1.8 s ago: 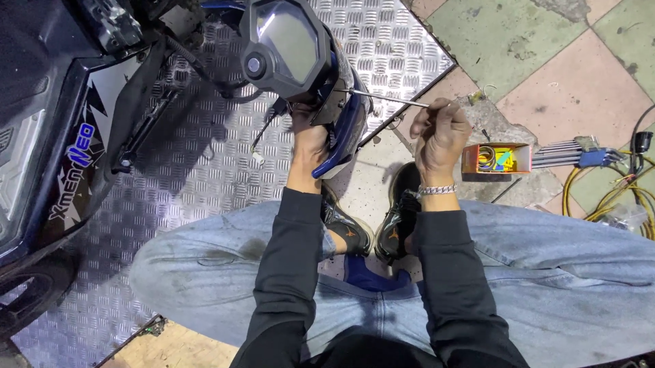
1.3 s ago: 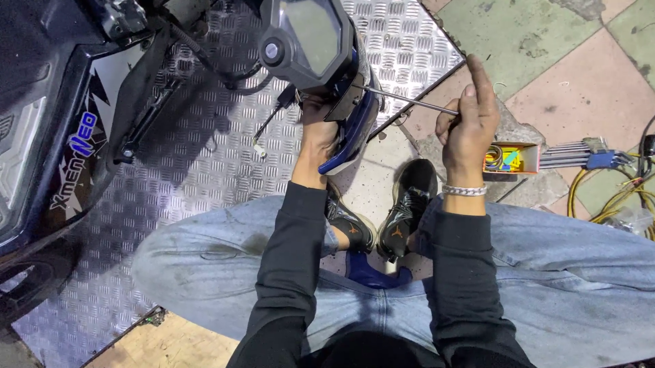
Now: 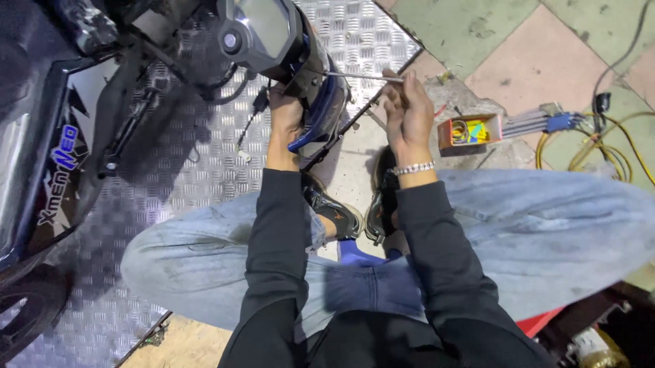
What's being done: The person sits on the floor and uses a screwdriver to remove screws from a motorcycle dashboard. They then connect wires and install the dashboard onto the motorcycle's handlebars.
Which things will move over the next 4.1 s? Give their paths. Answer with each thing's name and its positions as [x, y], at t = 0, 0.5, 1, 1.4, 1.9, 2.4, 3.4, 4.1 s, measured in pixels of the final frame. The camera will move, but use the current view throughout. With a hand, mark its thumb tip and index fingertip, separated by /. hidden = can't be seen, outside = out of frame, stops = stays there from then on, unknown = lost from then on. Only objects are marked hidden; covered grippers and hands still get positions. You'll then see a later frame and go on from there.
motorcycle dashboard with blue fairing: [291, 59] [288, 62] [288, 69] [288, 69] [288, 69] [253, 44] hidden hidden
long metal hex key: [363, 77] [406, 81] [445, 86] [445, 86] [445, 86] hidden hidden hidden
red-handled screwdriver: hidden hidden hidden [503, 202] [472, 200] [421, 19] hidden hidden
left hand: [297, 81]/[301, 85] [304, 90]/[306, 78] [314, 141]/[310, 132] [501, 167]/[505, 159] [469, 113]/[470, 105] [296, 35]/[196, 6] unknown
right hand: [412, 72]/[404, 77] [395, 104]/[441, 100] [406, 235]/[414, 187] [534, 207]/[542, 196] [458, 203]/[462, 202] [386, 39]/[392, 58] unknown

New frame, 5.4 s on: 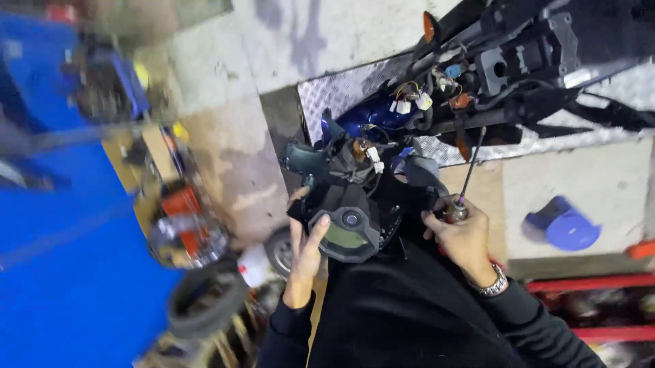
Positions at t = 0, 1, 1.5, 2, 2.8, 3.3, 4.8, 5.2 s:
motorcycle dashboard with blue fairing: [356, 199] [303, 179] [310, 146] [324, 135] [328, 139] stops
red-handled screwdriver: [460, 204] [372, 237] [378, 202] [375, 189] [367, 145] [388, 141] [383, 131] [384, 136]
white connector on black cable: [372, 154] [372, 154] [372, 154] [372, 154] [373, 126] [415, 121] [388, 113] [391, 117]
left hand: [330, 218]/[306, 191] [366, 140]/[381, 135] [367, 120]/[367, 115] [357, 131]/[360, 126] [386, 104]/[383, 105] [389, 99]/[384, 92] [392, 105]/[384, 105] [394, 116]/[391, 112]
right hand: [425, 214]/[432, 210] [347, 226]/[355, 229] [358, 192]/[365, 194] [349, 183]/[361, 188] [357, 132]/[358, 133] [394, 126]/[396, 131] [380, 116]/[372, 123] [382, 120]/[376, 122]

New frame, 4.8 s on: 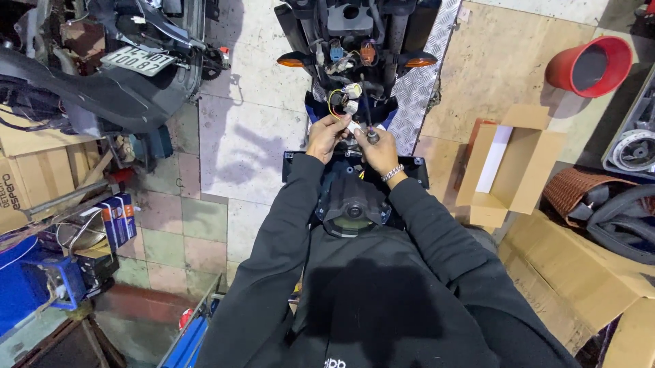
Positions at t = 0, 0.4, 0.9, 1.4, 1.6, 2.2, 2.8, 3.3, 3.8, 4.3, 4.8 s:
red-handled screwdriver: [372, 133] [377, 134] [382, 133] [378, 131] [385, 139] [387, 130] [382, 127] [383, 144] [399, 120] [393, 125] [392, 124]
white connector on black cable: [355, 128] [360, 128] [358, 125] [358, 126] [345, 128] hidden hidden hidden [379, 105] [365, 118] [366, 118]
left hand: [352, 115]/[349, 121] [362, 119]/[358, 119] [357, 115]/[357, 120] [356, 118]/[357, 120] [341, 116]/[345, 114] [329, 113]/[334, 113] [349, 114]/[340, 110] [351, 106]/[347, 114] [350, 107]/[348, 113] [354, 108]/[354, 111] [358, 111]/[356, 109]
right hand: [357, 132]/[360, 141] [360, 131]/[361, 137] [362, 127]/[362, 134] [359, 127]/[361, 138] [387, 116]/[383, 125] [379, 140]/[391, 131] [370, 139]/[378, 126] [374, 147]/[372, 147] [385, 108]/[388, 99] [373, 117]/[375, 116] [374, 112]/[375, 126]

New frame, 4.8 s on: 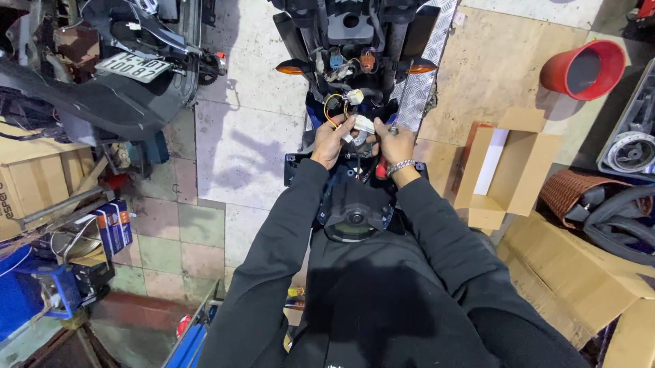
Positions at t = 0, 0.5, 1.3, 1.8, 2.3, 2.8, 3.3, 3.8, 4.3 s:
red-handled screwdriver: [392, 131] [382, 138] [386, 137] [387, 131] [395, 130] [415, 149] [450, 120] [401, 112] [376, 105]
white connector on black cable: [365, 125] [360, 129] [336, 126] [335, 131] [339, 129] hidden hidden hidden hidden
left hand: [357, 118]/[355, 115] [361, 122]/[358, 118] [342, 113]/[344, 112] [337, 112]/[331, 115] [335, 110]/[327, 113] [345, 113]/[333, 94] [395, 145]/[395, 141] [333, 97]/[360, 107] [347, 99]/[350, 99]
right hand: [374, 119]/[374, 132] [366, 126]/[365, 135] [372, 124]/[380, 120] [373, 118]/[374, 112] [408, 102]/[393, 116] [393, 129]/[392, 141] [425, 98]/[432, 92] [382, 110]/[390, 102] [364, 113]/[372, 104]

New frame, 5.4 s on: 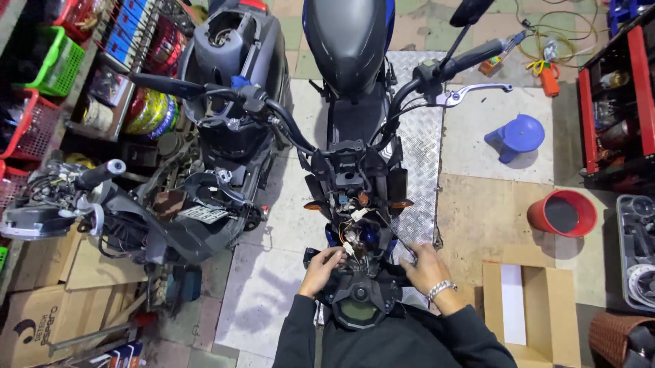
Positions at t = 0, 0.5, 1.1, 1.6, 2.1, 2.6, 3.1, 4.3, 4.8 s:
motorcycle dashboard with blue fairing: [360, 286] [356, 283] [346, 236] [342, 257] [352, 275] [356, 280] [355, 223] [345, 175] [343, 172]
red-handled screwdriver: [412, 254] [417, 266] [407, 258] [402, 267] [404, 282] [404, 282] [416, 218] [403, 175] [403, 176]
left hand: [341, 252]/[344, 249] [308, 266]/[311, 275] [317, 227]/[308, 220] [306, 239]/[295, 224] [349, 250]/[336, 243] [377, 248]/[376, 245] [332, 215]/[346, 205] [304, 174]/[300, 179] [304, 165]/[302, 172]
right hand: [399, 263]/[406, 247] [402, 277]/[414, 256] [384, 235]/[405, 230] [382, 247]/[403, 248] [385, 270]/[403, 269] [384, 277]/[400, 272] [391, 209]/[406, 215] [391, 161]/[400, 174] [385, 163]/[400, 168]

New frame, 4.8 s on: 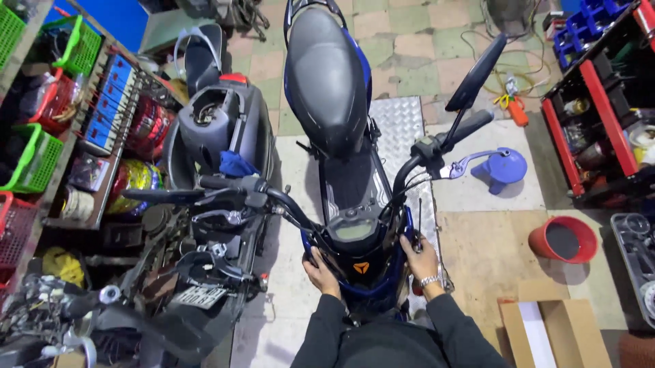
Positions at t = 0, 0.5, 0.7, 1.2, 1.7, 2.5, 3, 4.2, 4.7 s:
motorcycle dashboard with blue fairing: [358, 254] [360, 253] [360, 254] [357, 264] [362, 256] [347, 254] [344, 256] [385, 367] outside
red-handled screwdriver: [419, 245] [421, 250] [441, 273] [399, 334] [391, 331] [392, 330] [398, 326] [457, 349] [457, 353]
left hand: [313, 246]/[311, 251] [313, 248]/[310, 250] [311, 248]/[309, 248] [311, 251]/[308, 246] [347, 278]/[310, 258] [360, 290]/[317, 274] [381, 312]/[343, 292] [327, 318]/[332, 312] [404, 303]/[402, 297]
right hand: [399, 236]/[412, 235] [404, 240]/[427, 242] [433, 260]/[429, 274] [407, 300]/[394, 315] [407, 290]/[389, 297] [396, 298]/[390, 307] [395, 288]/[391, 304] [433, 352]/[449, 350] [429, 353]/[438, 350]

